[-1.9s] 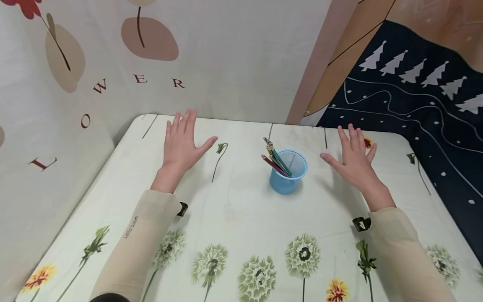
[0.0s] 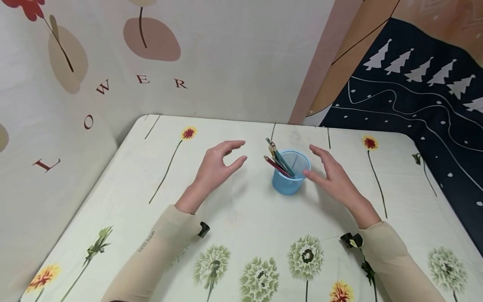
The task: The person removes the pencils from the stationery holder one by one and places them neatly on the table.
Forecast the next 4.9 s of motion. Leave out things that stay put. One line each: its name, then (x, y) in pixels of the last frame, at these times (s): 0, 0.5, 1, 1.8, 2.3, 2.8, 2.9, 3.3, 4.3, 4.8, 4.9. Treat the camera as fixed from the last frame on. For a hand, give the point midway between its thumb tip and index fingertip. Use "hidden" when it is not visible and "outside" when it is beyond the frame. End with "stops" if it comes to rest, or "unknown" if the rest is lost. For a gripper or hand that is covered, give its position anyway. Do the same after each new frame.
yellow pencil: hidden hidden hidden hidden (277, 162) (277, 163) (277, 162) (274, 157) (239, 133) (222, 130) (219, 130)
left hand: (238, 151) (249, 155) (255, 157) (259, 157) (264, 162) (266, 163) (265, 161) (261, 153) (215, 114) (194, 103) (192, 101)
right hand: (301, 158) (296, 163) (293, 163) (289, 159) stops

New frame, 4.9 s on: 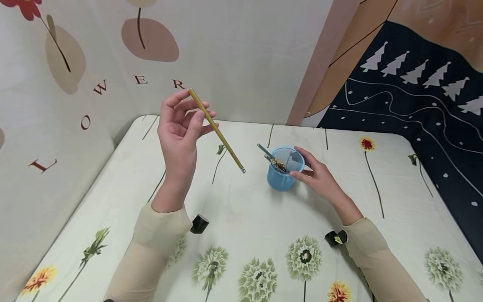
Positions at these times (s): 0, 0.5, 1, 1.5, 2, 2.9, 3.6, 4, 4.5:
yellow pencil: (217, 131) (214, 133) (218, 136) (223, 139) (231, 147) (236, 154) (236, 159) (236, 161) (237, 170)
left hand: (191, 102) (193, 105) (205, 114) (216, 120) (226, 126) (229, 135) (230, 143) (231, 145) (230, 141)

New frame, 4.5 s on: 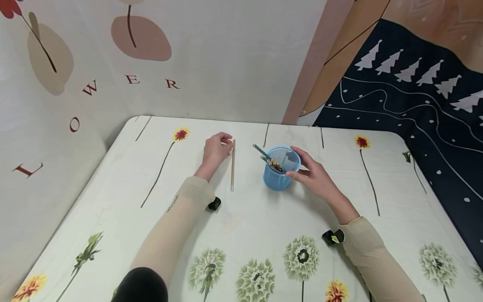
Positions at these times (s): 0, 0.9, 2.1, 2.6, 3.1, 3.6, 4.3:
teal pencil: (266, 155) (266, 155) (266, 155) (267, 156) (268, 156) (267, 154) (256, 140)
left hand: (226, 141) (235, 139) (247, 146) (251, 149) (253, 149) (252, 144) (238, 123)

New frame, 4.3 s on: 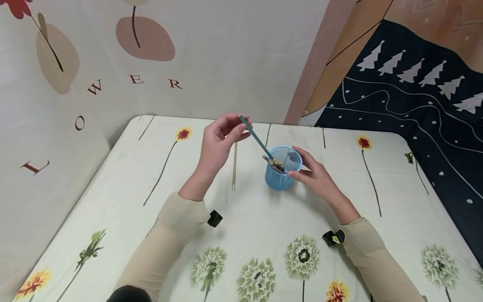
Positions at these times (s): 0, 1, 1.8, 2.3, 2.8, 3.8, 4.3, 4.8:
teal pencil: (257, 139) (233, 128) (224, 137) (223, 141) (222, 145) (225, 155) (225, 159) (225, 161)
left hand: (240, 123) (215, 101) (210, 107) (208, 111) (209, 115) (214, 127) (215, 131) (215, 136)

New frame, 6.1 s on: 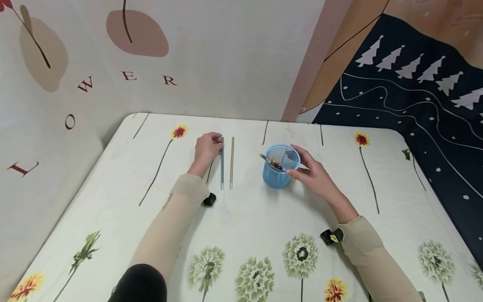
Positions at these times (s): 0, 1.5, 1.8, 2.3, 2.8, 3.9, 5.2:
left hand: (216, 140) (221, 132) (225, 135) (233, 140) (243, 147) (257, 157) (260, 156)

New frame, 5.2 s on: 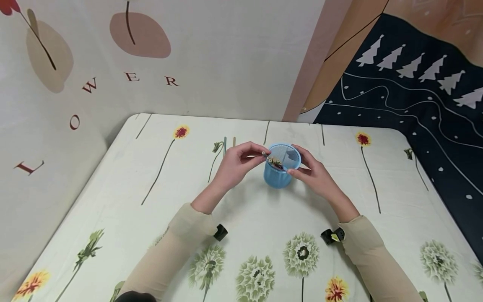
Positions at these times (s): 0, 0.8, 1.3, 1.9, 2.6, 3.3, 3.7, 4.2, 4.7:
dark green pencil: (270, 159) (263, 148) (245, 137) (230, 133) (223, 137) (218, 142) (215, 144) stops
left hand: (260, 156) (250, 140) (230, 126) (215, 119) (208, 118) (205, 120) (201, 120) (197, 119) (197, 117)

